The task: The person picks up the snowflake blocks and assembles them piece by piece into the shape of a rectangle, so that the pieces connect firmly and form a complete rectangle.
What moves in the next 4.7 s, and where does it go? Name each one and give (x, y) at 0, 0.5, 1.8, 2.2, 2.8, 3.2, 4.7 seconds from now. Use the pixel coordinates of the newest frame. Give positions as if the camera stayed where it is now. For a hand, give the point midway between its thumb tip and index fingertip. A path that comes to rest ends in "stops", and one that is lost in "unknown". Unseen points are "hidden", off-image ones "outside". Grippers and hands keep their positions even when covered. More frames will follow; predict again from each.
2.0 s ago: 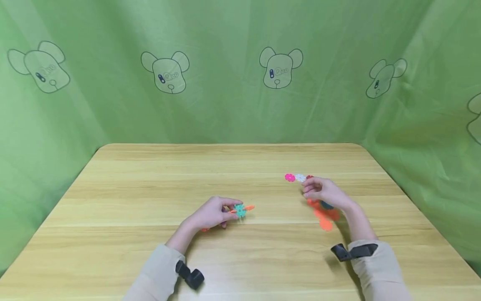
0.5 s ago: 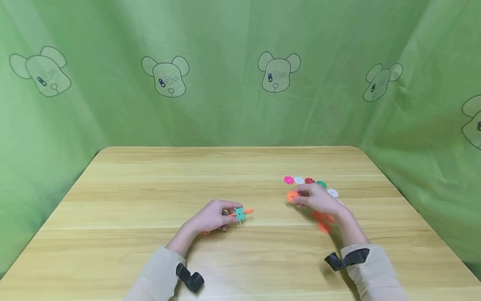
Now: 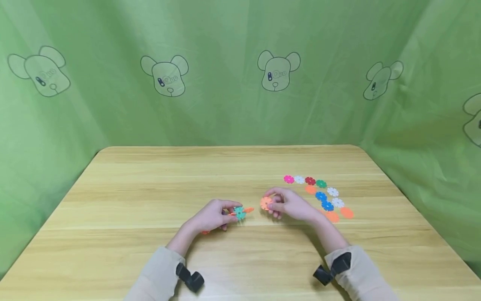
orange snowflake block: (266, 203) (260, 204) (258, 204) (257, 204) (258, 198) (254, 201) (246, 192)
left hand: (252, 212) (253, 211) (253, 209) (254, 209) (255, 204) (257, 204) (251, 194)
right hand: (277, 201) (271, 202) (270, 202) (269, 202) (269, 196) (267, 200) (302, 175)

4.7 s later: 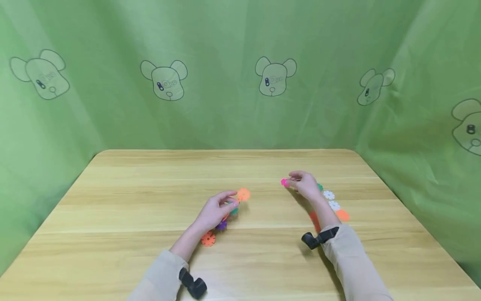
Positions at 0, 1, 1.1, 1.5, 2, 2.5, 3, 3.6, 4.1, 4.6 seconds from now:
orange snowflake block: (243, 195) (236, 191) (236, 190) (236, 191) (232, 189) (234, 190) (234, 190) (235, 194) (235, 197) (235, 199)
pink snowflake block: (286, 182) (287, 182) (286, 184) (269, 186) (248, 193) (247, 191) (246, 192) (245, 194) stops
right hand: (299, 177) (296, 182) (296, 182) (279, 184) (260, 191) (259, 192) (259, 193) (257, 195) stops

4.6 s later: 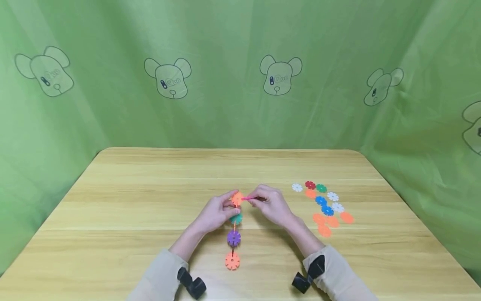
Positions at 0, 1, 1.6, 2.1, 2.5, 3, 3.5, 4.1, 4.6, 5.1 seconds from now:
white snowflake block: (297, 187) (297, 187) (297, 187) (296, 187) (298, 189) (297, 191) (286, 193) (262, 202) (256, 203) (254, 205)
right hand: (259, 200) (258, 201) (285, 183) (309, 182) (308, 187) (306, 189) (295, 190) (274, 201) (268, 201) (265, 202)

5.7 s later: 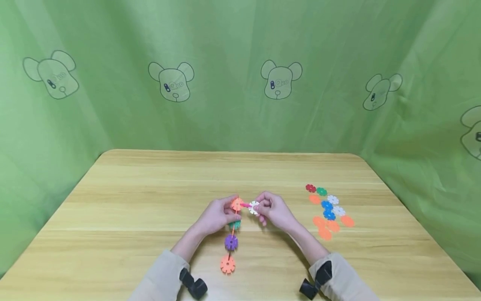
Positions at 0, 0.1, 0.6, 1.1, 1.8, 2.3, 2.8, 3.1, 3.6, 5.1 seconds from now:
multicolored snowflake block chain: (234, 225) (235, 225) (232, 226) (227, 227) (227, 228) (224, 228) stops
orange snowflake block: (238, 204) (238, 204) (234, 207) (230, 208) (228, 208) (225, 206) stops
pink snowflake block: (245, 205) (245, 205) (243, 207) (238, 209) (236, 209) (233, 207) stops
white snowflake block: (254, 207) (254, 208) (250, 208) (245, 209) (245, 210) (242, 208) stops
orange snowflake block: (315, 199) (315, 199) (315, 199) (315, 199) (315, 199) (315, 199) (315, 199) (315, 199) (314, 198) (265, 201)
right hand: (266, 206) (266, 206) (263, 206) (259, 206) (259, 208) (279, 202) (321, 190) (326, 192) (325, 197) (277, 202)

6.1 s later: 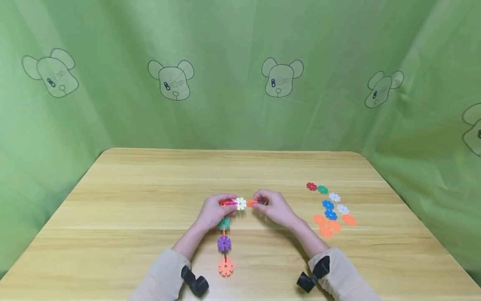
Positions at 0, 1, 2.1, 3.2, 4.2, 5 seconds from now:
right hand: (264, 204) (261, 204) (263, 206) (261, 207) (319, 182) (322, 186)

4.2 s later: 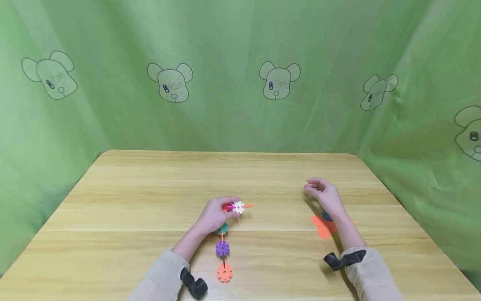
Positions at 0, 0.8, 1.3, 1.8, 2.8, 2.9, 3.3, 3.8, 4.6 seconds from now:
multicolored snowflake block chain: (222, 229) (222, 229) (222, 229) (222, 230) (222, 229) (222, 229) (222, 228) (223, 229) (229, 238)
red snowflake block: hidden (309, 187) (307, 187) (289, 192) (259, 204) (257, 204) (256, 203) (255, 202) (250, 202)
right hand: (317, 183) (319, 187) (318, 185) (300, 192) (267, 201) (267, 201) (265, 201) (266, 201) (261, 200)

